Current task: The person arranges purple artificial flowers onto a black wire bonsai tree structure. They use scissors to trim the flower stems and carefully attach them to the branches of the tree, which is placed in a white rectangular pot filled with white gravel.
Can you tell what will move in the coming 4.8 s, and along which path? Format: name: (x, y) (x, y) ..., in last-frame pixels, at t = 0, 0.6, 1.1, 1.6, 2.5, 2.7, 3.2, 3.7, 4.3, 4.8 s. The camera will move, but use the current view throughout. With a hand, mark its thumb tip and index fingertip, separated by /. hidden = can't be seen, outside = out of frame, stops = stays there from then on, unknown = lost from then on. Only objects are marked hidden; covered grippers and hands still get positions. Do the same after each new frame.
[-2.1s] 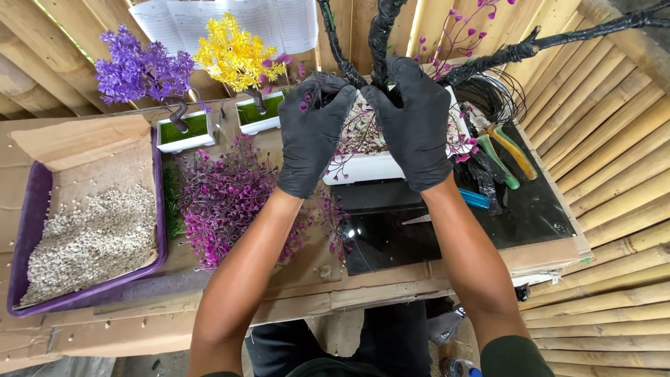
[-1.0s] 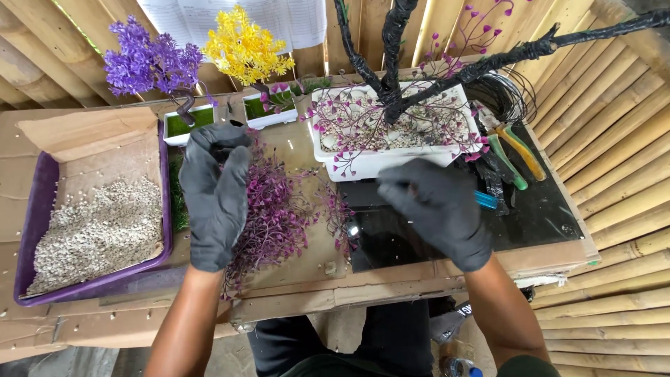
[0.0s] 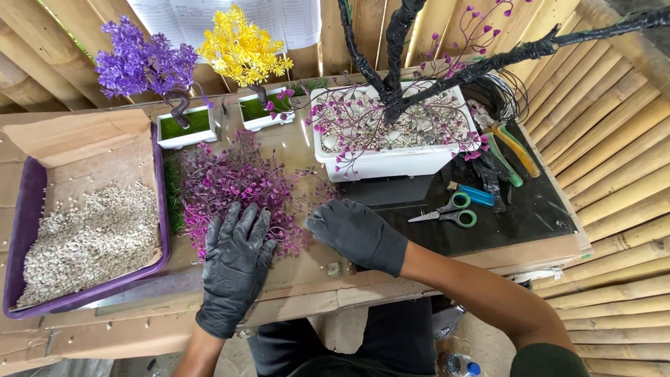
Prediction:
purple flower sprig: (329, 195) (329, 195) (329, 195) (329, 195) (329, 195) (329, 195) (337, 200) (362, 193) (355, 213) (345, 221)
left hand: (272, 243)/(268, 213) (347, 156)/(345, 102) (365, 133)/(372, 85) (357, 144)/(363, 93) (277, 275)/(273, 228) (267, 258)/(275, 226) (322, 273)/(322, 247) (364, 239)/(332, 210) (343, 249)/(343, 238) (336, 255)/(338, 240)
right hand: (326, 228)/(314, 222) (402, 113)/(415, 76) (395, 121)/(421, 64) (386, 141)/(407, 89) (379, 248)/(372, 236) (358, 248)/(356, 237) (354, 230)/(353, 224) (388, 220)/(382, 215) (361, 248)/(352, 244) (371, 231)/(367, 206)

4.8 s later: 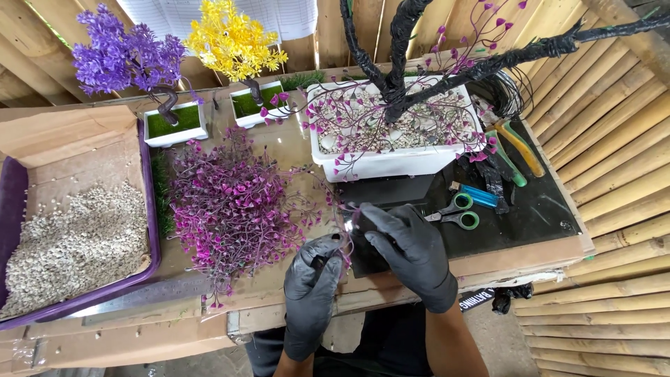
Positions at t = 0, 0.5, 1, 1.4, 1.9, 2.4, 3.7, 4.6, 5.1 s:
purple flower sprig: (348, 237) (399, 230) (398, 231) (381, 248) (379, 265) (302, 285) (320, 282) (331, 278) (278, 242)
left hand: (335, 259)/(336, 243) (299, 265)/(317, 244) (360, 267)/(357, 254) (358, 267)/(355, 258) (351, 274)/(345, 257) (343, 263)/(339, 259) (347, 278)/(345, 260) (365, 273)/(354, 251) (276, 238)/(272, 220)
right hand: (371, 234)/(367, 208) (390, 222)/(390, 218) (368, 246)/(367, 241) (364, 253)/(363, 253) (359, 270)/(354, 251) (354, 264)/(349, 252) (365, 254)/(362, 252) (376, 249)/(371, 255) (374, 250)/(363, 253)

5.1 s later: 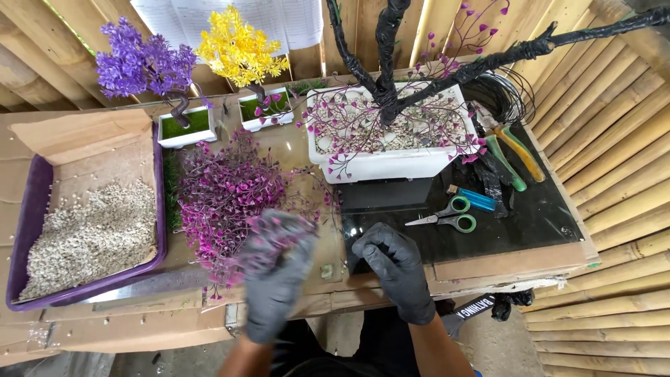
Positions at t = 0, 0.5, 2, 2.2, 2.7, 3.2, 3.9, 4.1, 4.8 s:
purple flower sprig: (274, 237) (221, 161) (374, 147) (417, 104) (362, 36) (362, 51) (376, 58) (369, 67) (390, 37)
left hand: (274, 234)/(271, 217) (317, 179)/(319, 175) (347, 211)/(346, 186) (340, 189)/(332, 173) (237, 65)/(248, 55) (303, 58)/(322, 42) (357, 79)/(363, 58) (356, 73)/(363, 61) (352, 72)/(361, 52)
right hand: (367, 247)/(356, 250) (371, 244)/(368, 245) (352, 184)/(363, 176) (370, 158)/(381, 151) (359, 78)/(363, 74) (361, 70)/(369, 60) (366, 71)/(384, 70) (369, 68)/(368, 64) (377, 66)/(403, 102)

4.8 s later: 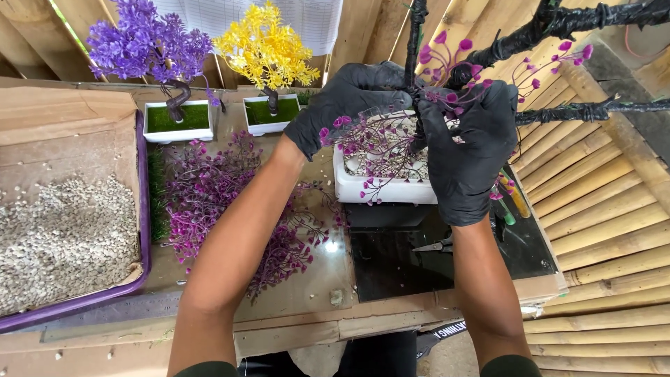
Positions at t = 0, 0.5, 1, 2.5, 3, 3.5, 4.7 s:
purple flower sprig: (450, 73) (453, 59) (457, 55) (452, 59) (476, 83) stops
left hand: (406, 100)/(416, 81) (408, 102)/(416, 83) (406, 102)/(412, 82) (408, 101)/(415, 82) (400, 99)/(408, 84) (331, 70)/(339, 82) (257, 250)/(250, 241)
right hand: (429, 98)/(451, 137) (429, 102)/(451, 89) (429, 109)/(455, 95) (423, 98)/(437, 99) (420, 121)/(450, 103) (438, 186)/(450, 167) (313, 243)/(313, 226)

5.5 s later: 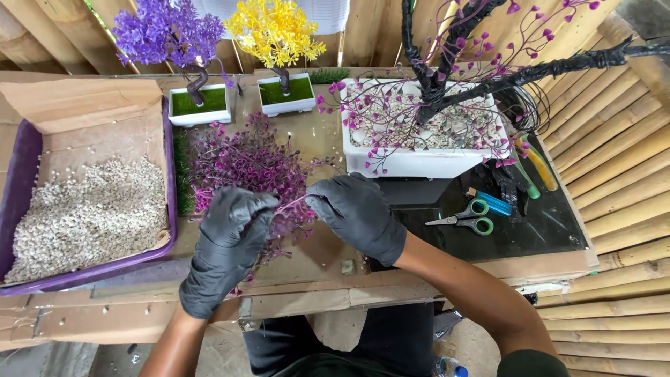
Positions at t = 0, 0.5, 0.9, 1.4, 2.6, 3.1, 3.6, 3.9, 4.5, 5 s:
purple flower sprig: (294, 204) (322, 208) (346, 207) (371, 198) (405, 205) (400, 202) (398, 206) (416, 199) (421, 207) (425, 214)
left hand: (267, 212)/(271, 200) (248, 213)/(257, 203) (314, 213)/(315, 206) (344, 214)/(347, 209) (390, 198)/(385, 186) (393, 199)/(395, 184) (381, 192)/(380, 197) (380, 190)/(373, 196) (374, 190)/(370, 199) (397, 177)/(381, 182)
right hand: (311, 202)/(311, 192) (339, 205)/(344, 195) (364, 200)/(369, 186) (387, 201)/(383, 172) (398, 203)/(405, 188) (397, 208)/(405, 190) (404, 207)/(401, 201) (407, 205)/(407, 182) (386, 201)/(396, 190) (405, 196)/(408, 180)

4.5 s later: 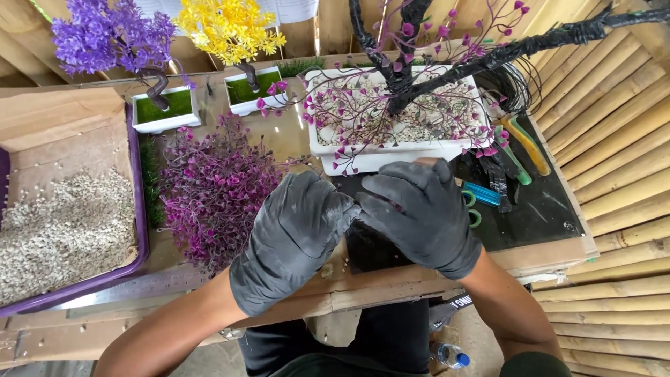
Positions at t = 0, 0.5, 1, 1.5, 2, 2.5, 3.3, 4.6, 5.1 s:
purple flower sprig: (387, 213) (392, 220) (397, 199) (391, 182) (380, 200) (389, 201) (400, 218) outside outside
left hand: (337, 197)/(333, 207) (359, 182)/(341, 190) (372, 179)/(353, 183) (352, 173)/(337, 179) (358, 188)/(344, 185) (325, 197)/(323, 197) (357, 226)/(352, 214) outside (298, 27)/(321, 9)
right hand: (355, 206)/(363, 195) (371, 202)/(374, 183) (378, 213)/(386, 175) (430, 192)/(429, 181) (381, 210)/(378, 195) (425, 214)/(428, 195) (395, 217)/(384, 208) (404, 87)/(443, 5) (393, 63)/(406, 0)

